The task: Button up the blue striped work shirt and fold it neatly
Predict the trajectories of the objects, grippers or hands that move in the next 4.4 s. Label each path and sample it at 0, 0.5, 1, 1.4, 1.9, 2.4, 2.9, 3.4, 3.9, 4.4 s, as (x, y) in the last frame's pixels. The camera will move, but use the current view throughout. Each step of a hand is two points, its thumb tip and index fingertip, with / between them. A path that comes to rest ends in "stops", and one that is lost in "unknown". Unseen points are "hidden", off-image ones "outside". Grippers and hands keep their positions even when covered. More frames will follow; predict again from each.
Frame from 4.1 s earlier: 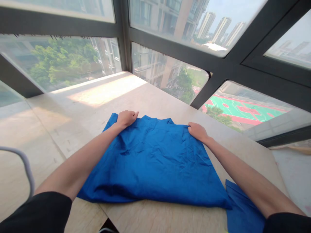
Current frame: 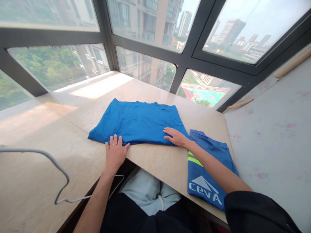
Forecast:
bright blue striped work shirt: (139, 123) (136, 121) (137, 122) (135, 120) (138, 126) (140, 139) (143, 143) (145, 143) (146, 139) (146, 136)
left hand: (128, 145)/(122, 137) (152, 147)/(154, 142) (151, 139)/(151, 139) (151, 132)/(150, 131) (153, 134)/(151, 136) (149, 155)/(149, 166) (143, 119)/(143, 118) (137, 112)/(136, 110) (133, 108)/(133, 110) (141, 111)/(141, 106)
right hand: (165, 139)/(162, 133) (165, 136)/(165, 138) (164, 132)/(166, 136) (159, 125)/(160, 128) (156, 109)/(154, 105) (155, 112)/(154, 110) (155, 117)/(157, 114) (157, 115)/(158, 115) (157, 111)/(158, 113) (158, 110)/(160, 111)

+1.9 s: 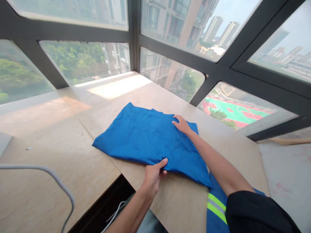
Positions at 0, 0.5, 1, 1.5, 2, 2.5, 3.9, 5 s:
bright blue striped work shirt: (150, 141) (149, 159) (151, 160) (154, 162) (156, 157) (155, 153) (151, 149) (154, 149)
left hand: (167, 160)/(164, 160) (159, 192)/(156, 206) (158, 137)/(158, 135) (151, 123)/(150, 120) (147, 117)/(146, 118) (156, 123)/(156, 117) (120, 123)/(116, 122) (111, 137)/(100, 137)
right hand: (172, 122)/(172, 118) (171, 126)/(170, 122) (170, 132)/(173, 128) (173, 130)/(174, 130) (174, 126)/(174, 127) (175, 124)/(177, 126) (158, 141)/(165, 131) unknown

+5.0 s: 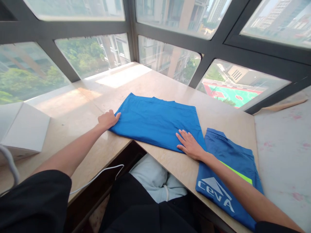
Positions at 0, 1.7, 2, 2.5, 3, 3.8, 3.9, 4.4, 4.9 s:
bright blue striped work shirt: (156, 123) (152, 124) (156, 123) (147, 119) (163, 125) (167, 127) (168, 126) (167, 126) (162, 125)
left hand: (120, 113)/(112, 114) (143, 128)/(148, 121) (142, 136)/(134, 120) (112, 115)/(114, 105) (173, 151)/(185, 146) (166, 151)/(173, 138) (160, 150)/(168, 138) (149, 144)/(160, 134) (141, 146)/(147, 132)

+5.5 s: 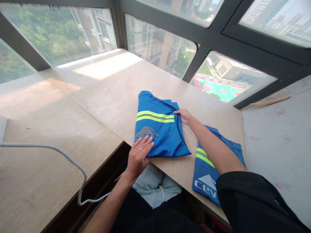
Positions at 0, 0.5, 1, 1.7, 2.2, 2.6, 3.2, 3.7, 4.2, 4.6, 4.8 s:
left hand: (143, 152)/(156, 143) (130, 153)/(136, 138) (131, 138)/(137, 131) (156, 110)/(153, 100) (155, 107)/(148, 99) (149, 120)/(140, 110) (151, 144)/(145, 130) (134, 149)/(131, 145) (132, 137)/(134, 138) (141, 137)/(142, 134) (142, 138)/(142, 135)
right hand: (173, 113)/(172, 111) (174, 113)/(174, 112) (175, 111)/(179, 102) (158, 109)/(162, 102) (164, 112)/(168, 104) (169, 111)/(167, 105) (163, 160)/(162, 141) (180, 147)/(185, 134) (174, 135)/(174, 138) (180, 138)/(183, 132) (159, 163)/(150, 161)

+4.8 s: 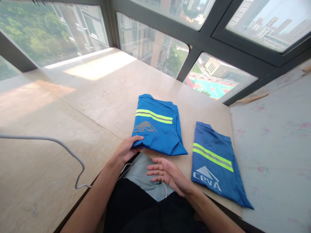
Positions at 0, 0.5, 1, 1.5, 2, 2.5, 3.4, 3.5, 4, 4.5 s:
bright blue striped work shirt: (157, 126) (148, 141) (139, 140) (175, 132) (228, 155) (217, 156) (215, 155) (215, 156) (209, 156) (213, 158)
left hand: (144, 138)/(143, 135) (133, 161)/(133, 154) (123, 156)/(126, 152) (159, 147)/(157, 138) (216, 161)/(210, 154) (208, 161)/(200, 160) (222, 174)/(217, 159) (223, 164)/(218, 153) (212, 136)/(209, 124) (210, 144)/(206, 131)
right hand: (163, 159)/(154, 159) (197, 144)/(171, 142) (146, 118)/(148, 116) (191, 111)/(194, 107) (242, 138)/(245, 135) (227, 142)/(231, 141) (207, 127)/(209, 123) (207, 127)/(210, 122) (218, 137)/(223, 132) (220, 140)/(228, 137)

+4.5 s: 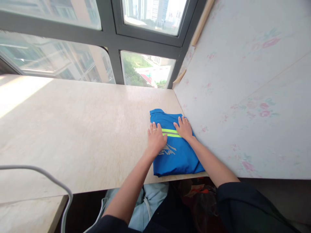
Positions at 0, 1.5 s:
left hand: (165, 134)/(158, 124) (167, 170)/(167, 155)
right hand: (174, 124)/(179, 117) (190, 153)/(189, 142)

